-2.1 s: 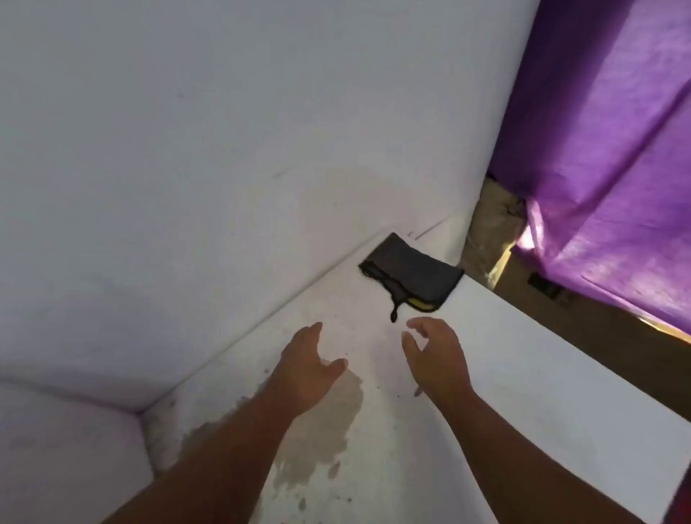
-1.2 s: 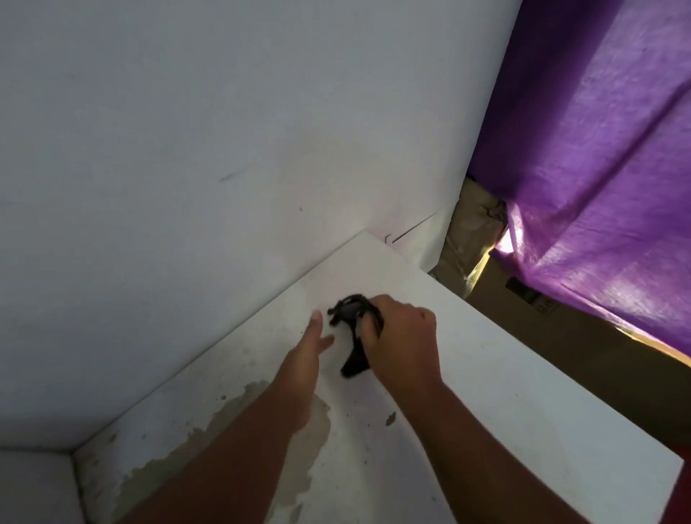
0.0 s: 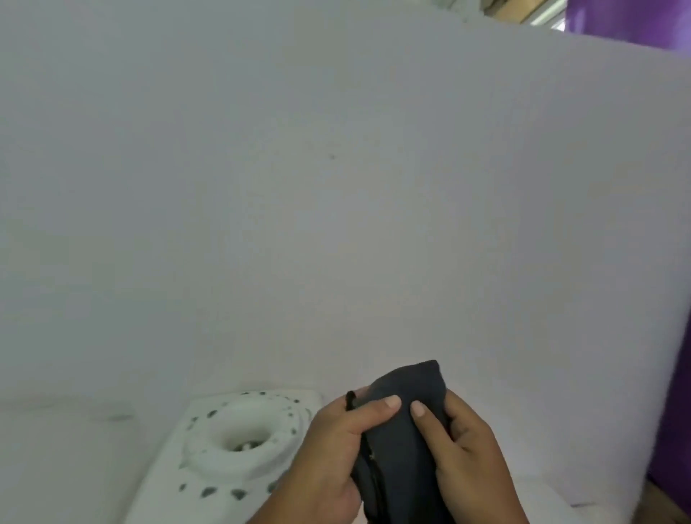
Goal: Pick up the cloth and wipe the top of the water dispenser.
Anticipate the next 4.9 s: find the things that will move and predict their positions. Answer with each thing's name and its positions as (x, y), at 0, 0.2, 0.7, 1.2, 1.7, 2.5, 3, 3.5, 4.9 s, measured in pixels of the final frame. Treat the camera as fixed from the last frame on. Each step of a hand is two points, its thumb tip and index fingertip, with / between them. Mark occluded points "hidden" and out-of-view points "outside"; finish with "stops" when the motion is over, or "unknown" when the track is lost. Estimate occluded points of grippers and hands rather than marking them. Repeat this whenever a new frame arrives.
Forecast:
dark gray cloth: (402, 443) (308, 460) (188, 493) (315, 492) (288, 399) (293, 423) (256, 462) (290, 442) (307, 431)
left hand: (405, 417)/(406, 402) (298, 428)/(290, 411) (200, 435)/(181, 423) (189, 431)/(194, 423) (161, 485)/(181, 456) (175, 484)/(184, 450) (181, 462)/(183, 460) (170, 451)/(164, 433) (169, 447)/(170, 424)
right hand: (410, 408)/(398, 388) (322, 412)/(308, 410) outside/(178, 478) (326, 430)/(322, 416) (301, 402)/(280, 400) (311, 422)/(292, 416) (275, 484)/(261, 456) (312, 449)/(300, 446) (303, 431)/(298, 411)

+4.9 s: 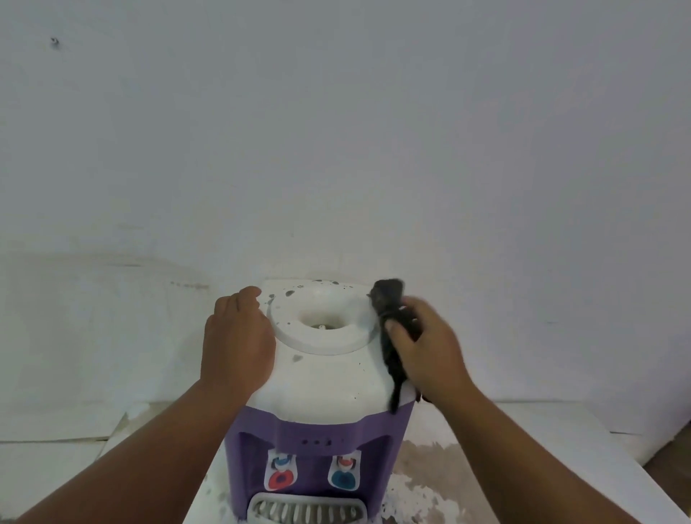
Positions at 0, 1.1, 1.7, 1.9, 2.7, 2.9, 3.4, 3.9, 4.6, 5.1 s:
dark gray cloth: (395, 322) (362, 293) (351, 296) (337, 286) (306, 283) (305, 281) (274, 287) (301, 276) (283, 287) (276, 316)
left hand: (257, 316)/(256, 296) (250, 307)/(254, 308) (270, 365)/(247, 313) (282, 364)/(253, 307) (278, 363)/(237, 316) (277, 364)/(239, 317) (280, 365)/(236, 314) (281, 365)/(237, 317) (273, 369)/(242, 320) (234, 327)/(226, 311)
right hand: (392, 321)/(388, 302) (376, 307)/(370, 303) (351, 304)/(351, 304) (331, 287)/(338, 282) (307, 276)/(314, 286) (296, 275)/(310, 283) (254, 318)/(268, 315) (263, 298)/(275, 299) (252, 318)/(260, 295) (260, 357)/(252, 336)

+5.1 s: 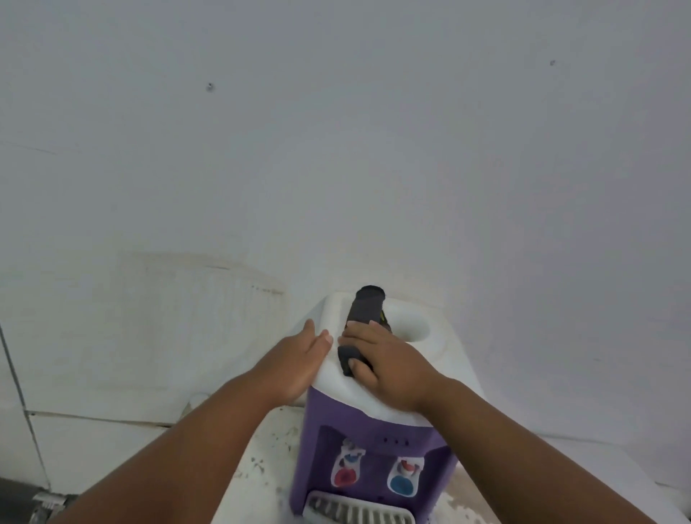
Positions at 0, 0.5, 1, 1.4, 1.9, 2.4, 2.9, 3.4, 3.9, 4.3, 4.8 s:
dark gray cloth: (364, 324) (455, 356) (424, 361) (482, 386) (440, 375) (407, 364) (430, 379) (390, 365) (379, 357) (386, 367) (463, 359)
left hand: (329, 330)/(313, 316) (371, 369)/(336, 332) (374, 379)/(335, 327) (368, 379)/(333, 329) (359, 370)/(332, 330) (346, 340)/(336, 332) (346, 345)/(334, 331) (346, 334)/(332, 344) (338, 330)/(341, 362) (335, 337)/(333, 347) (346, 355)/(332, 330)
right hand: (352, 359)/(340, 340) (455, 374)/(439, 366) (402, 383)/(398, 362) (497, 380)/(485, 368) (423, 400)/(417, 371) (370, 393)/(369, 361) (414, 425)/(403, 392) (362, 412)/(354, 375) (339, 390)/(337, 359) (369, 410)/(357, 383) (468, 348)/(462, 358)

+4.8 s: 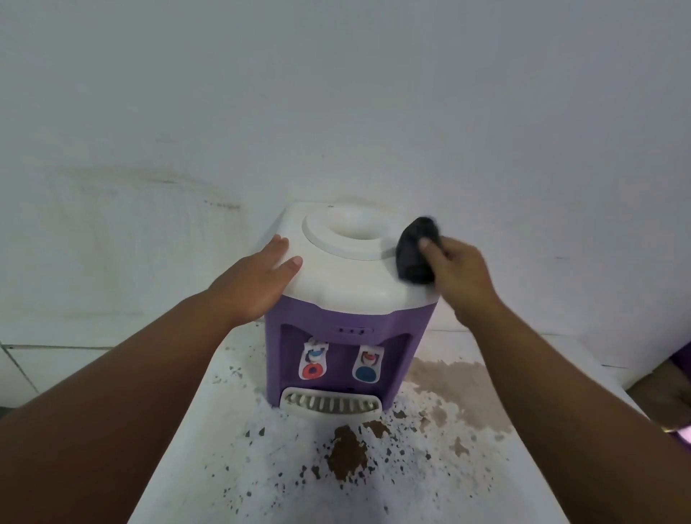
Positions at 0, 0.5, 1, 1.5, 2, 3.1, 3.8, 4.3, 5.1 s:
dark gray cloth: (417, 251) (405, 256) (395, 290) (420, 301) (414, 316) (402, 303) (412, 311) (406, 287) (421, 320)
left hand: (296, 254)/(286, 235) (305, 264)/(287, 237) (303, 262)/(287, 236) (295, 296)/(282, 263) (289, 294)/(281, 262) (285, 298)/(278, 261) stops
right hand: (422, 239)/(416, 249) (401, 255)/(391, 251) (355, 318)/(353, 294) (390, 341)/(388, 323) (385, 331)/(383, 318) (415, 307)/(412, 283) (425, 310)/(424, 280) (385, 299)/(372, 269) (417, 327)/(444, 289)

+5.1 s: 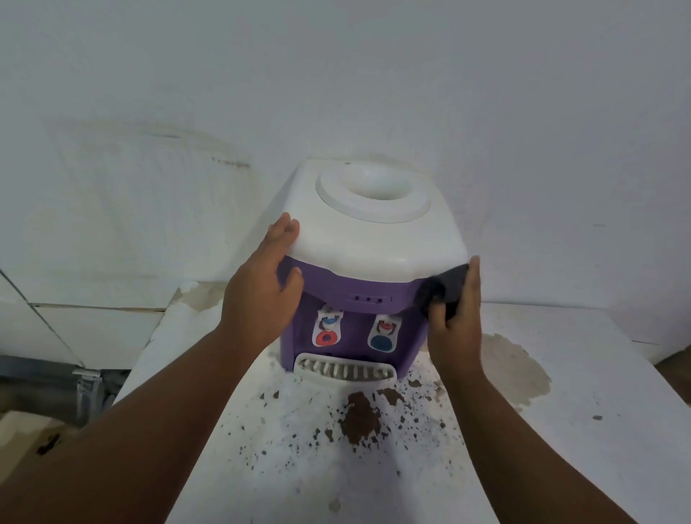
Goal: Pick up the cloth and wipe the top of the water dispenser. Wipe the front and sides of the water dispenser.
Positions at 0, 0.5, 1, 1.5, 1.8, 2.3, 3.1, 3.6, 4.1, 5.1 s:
dark gray cloth: (444, 290) (445, 305) (332, 386) (280, 259) (299, 271) (319, 262) (280, 283) (290, 278) (296, 288) (396, 263)
left hand: (297, 268)/(288, 221) (290, 272)/(287, 219) (349, 407)/(343, 361) (316, 263)/(316, 257) (306, 300)/(293, 293) (322, 284)/(294, 215) (289, 300)/(291, 297) (295, 296)/(293, 284) (314, 308)/(308, 290) (326, 285)/(314, 239)
right hand: (439, 297)/(472, 256) (452, 305)/(439, 282) (337, 374)/(322, 332) (392, 273)/(415, 236) (388, 281)/(416, 236) (391, 280)/(416, 237) (393, 282)/(415, 236) (393, 284)/(416, 236) (397, 278)/(415, 235) (389, 280)/(401, 235)

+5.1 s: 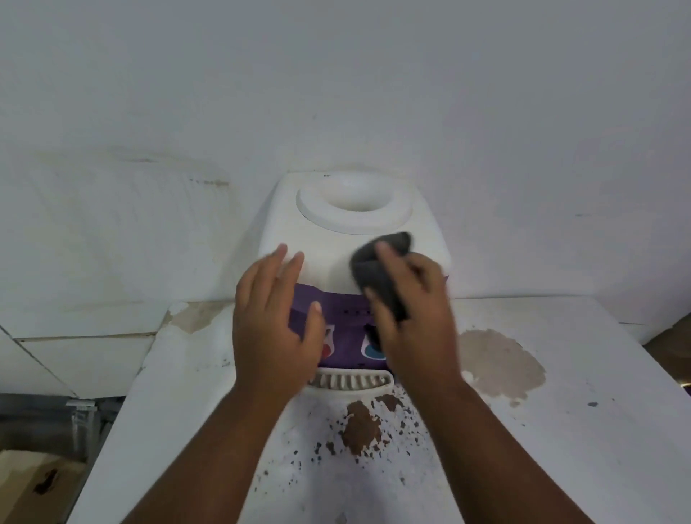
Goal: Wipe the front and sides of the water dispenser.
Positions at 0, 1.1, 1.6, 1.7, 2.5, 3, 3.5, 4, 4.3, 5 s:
dark gray cloth: (380, 276) (420, 232) (321, 221) (322, 223) (399, 194) (364, 178) (362, 176) (351, 182) (392, 191) (416, 204)
left hand: (312, 302)/(296, 258) (298, 304)/(304, 256) (297, 308)/(304, 253) (299, 308)/(305, 253) (300, 306)/(305, 258) (297, 307)/(305, 256) (291, 304)/(305, 253) (290, 300)/(304, 258) (311, 301)/(302, 258) (311, 297)/(301, 247)
right hand: (375, 293)/(383, 247) (419, 212)/(417, 205) (315, 229)/(314, 218) (318, 234)/(316, 219) (385, 190)/(391, 183) (358, 184)/(362, 173) (355, 181)/(361, 171) (354, 187)/(356, 177) (390, 185)/(396, 181) (409, 192)/(400, 204)

